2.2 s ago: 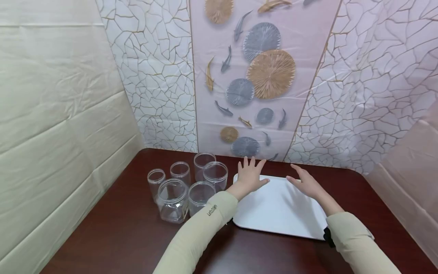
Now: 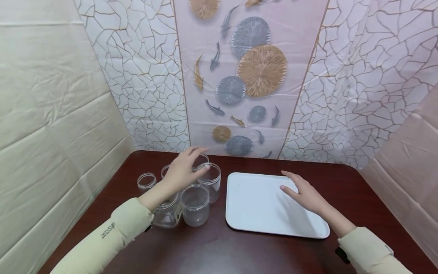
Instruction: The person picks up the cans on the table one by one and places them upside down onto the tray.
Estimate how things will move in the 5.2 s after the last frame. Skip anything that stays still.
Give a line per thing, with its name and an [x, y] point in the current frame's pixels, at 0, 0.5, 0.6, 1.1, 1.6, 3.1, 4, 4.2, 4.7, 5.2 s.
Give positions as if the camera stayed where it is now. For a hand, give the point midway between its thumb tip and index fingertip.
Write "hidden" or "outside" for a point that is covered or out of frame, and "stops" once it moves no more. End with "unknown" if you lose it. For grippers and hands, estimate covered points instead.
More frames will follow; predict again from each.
slim clear plastic can: [147, 185] [147, 185] [147, 185] [147, 185] [147, 185] [152, 186] [148, 183] [148, 180] [147, 174] [147, 168]
left hand: [214, 157] [190, 163] [185, 164] [162, 165] [159, 174] [161, 179] [154, 173] [151, 170] [147, 165] [145, 161]
right hand: [285, 178] [285, 180] [287, 181] [296, 182] [301, 182] [299, 185] [297, 185] [298, 184] stops

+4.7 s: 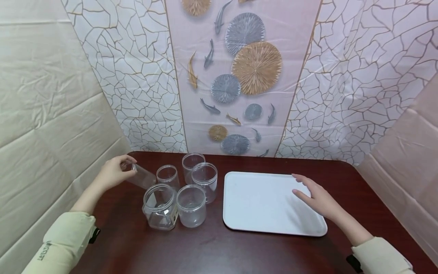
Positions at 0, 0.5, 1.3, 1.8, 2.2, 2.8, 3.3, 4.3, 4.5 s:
slim clear plastic can: [140, 176] [139, 170] [148, 160] [156, 156] [166, 155] [184, 159] [200, 165] [228, 168] [233, 168]
left hand: [142, 166] [139, 163] [143, 153] [151, 150] [162, 151] [179, 154] [196, 163] [219, 165] [223, 165]
right hand: [296, 182] [297, 182] [299, 181] [296, 181] [295, 181] [291, 180] [286, 179] [280, 170] [278, 168]

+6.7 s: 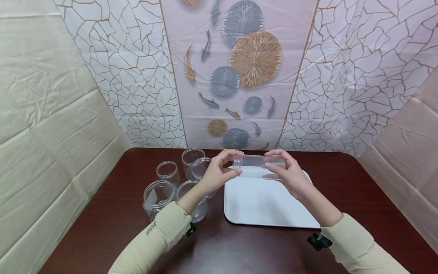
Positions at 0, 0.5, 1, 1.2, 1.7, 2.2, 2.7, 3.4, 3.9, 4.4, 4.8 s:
slim clear plastic can: [259, 167] [259, 169] [259, 172] [259, 174] [260, 176] [261, 176] [268, 175] [278, 169] [284, 166] [288, 167] [292, 169]
left hand: [246, 163] [245, 168] [242, 175] [239, 177] [229, 180] [223, 184] [220, 190] [210, 190] [203, 194] [195, 191] [193, 184]
right hand: [269, 160] [267, 163] [268, 164] [268, 165] [269, 168] [270, 168] [276, 167] [285, 161] [290, 157] [291, 160] [294, 163]

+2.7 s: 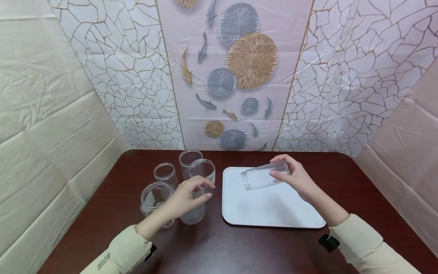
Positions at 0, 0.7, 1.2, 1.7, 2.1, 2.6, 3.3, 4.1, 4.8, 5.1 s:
slim clear plastic can: [265, 176] [275, 170] [281, 166] [285, 167] [288, 169] [294, 170] stops
left hand: [217, 191] [207, 191] [201, 195] [192, 192] [190, 186] [185, 178] [176, 182] [176, 196] [171, 200] [171, 200]
right hand: [273, 167] [282, 161] [287, 158] [288, 161] [291, 163] [295, 164] [299, 164] [297, 163] stops

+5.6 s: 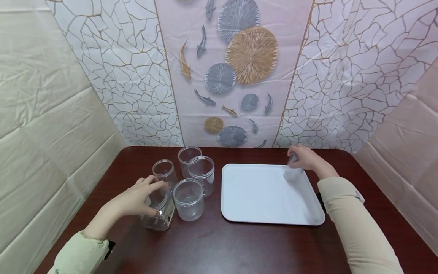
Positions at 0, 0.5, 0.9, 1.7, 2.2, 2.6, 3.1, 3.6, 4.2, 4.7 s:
square clear jar with label: [157, 208] [156, 209] [157, 210] [150, 208] [150, 205] [156, 196] [175, 177] [189, 167] [202, 160] [215, 156]
left hand: [169, 201] [167, 202] [166, 203] [156, 200] [149, 194] [152, 188] [165, 171] [179, 165] [190, 162] [203, 158]
right hand: [293, 161] [292, 161] [291, 160] [290, 150] [289, 144] [285, 143] [282, 140] [282, 142] [276, 144] [266, 148]

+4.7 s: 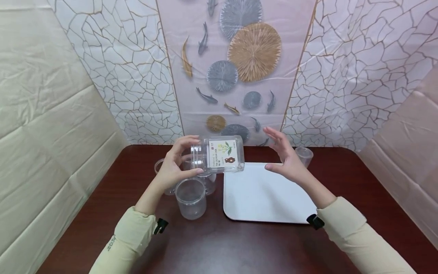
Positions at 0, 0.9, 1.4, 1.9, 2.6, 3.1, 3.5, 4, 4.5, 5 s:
square clear jar with label: [218, 155] [236, 155] [240, 156] [242, 159] [241, 160] [246, 159] [250, 159] [257, 160] [263, 161] [269, 161]
left hand: [205, 157] [221, 156] [227, 157] [228, 159] [228, 161] [223, 158] [217, 162] [212, 168] [206, 175] [202, 177]
right hand: [268, 147] [262, 150] [263, 151] [258, 155] [257, 156] [263, 157] [268, 158] [274, 159] [280, 160] [286, 160]

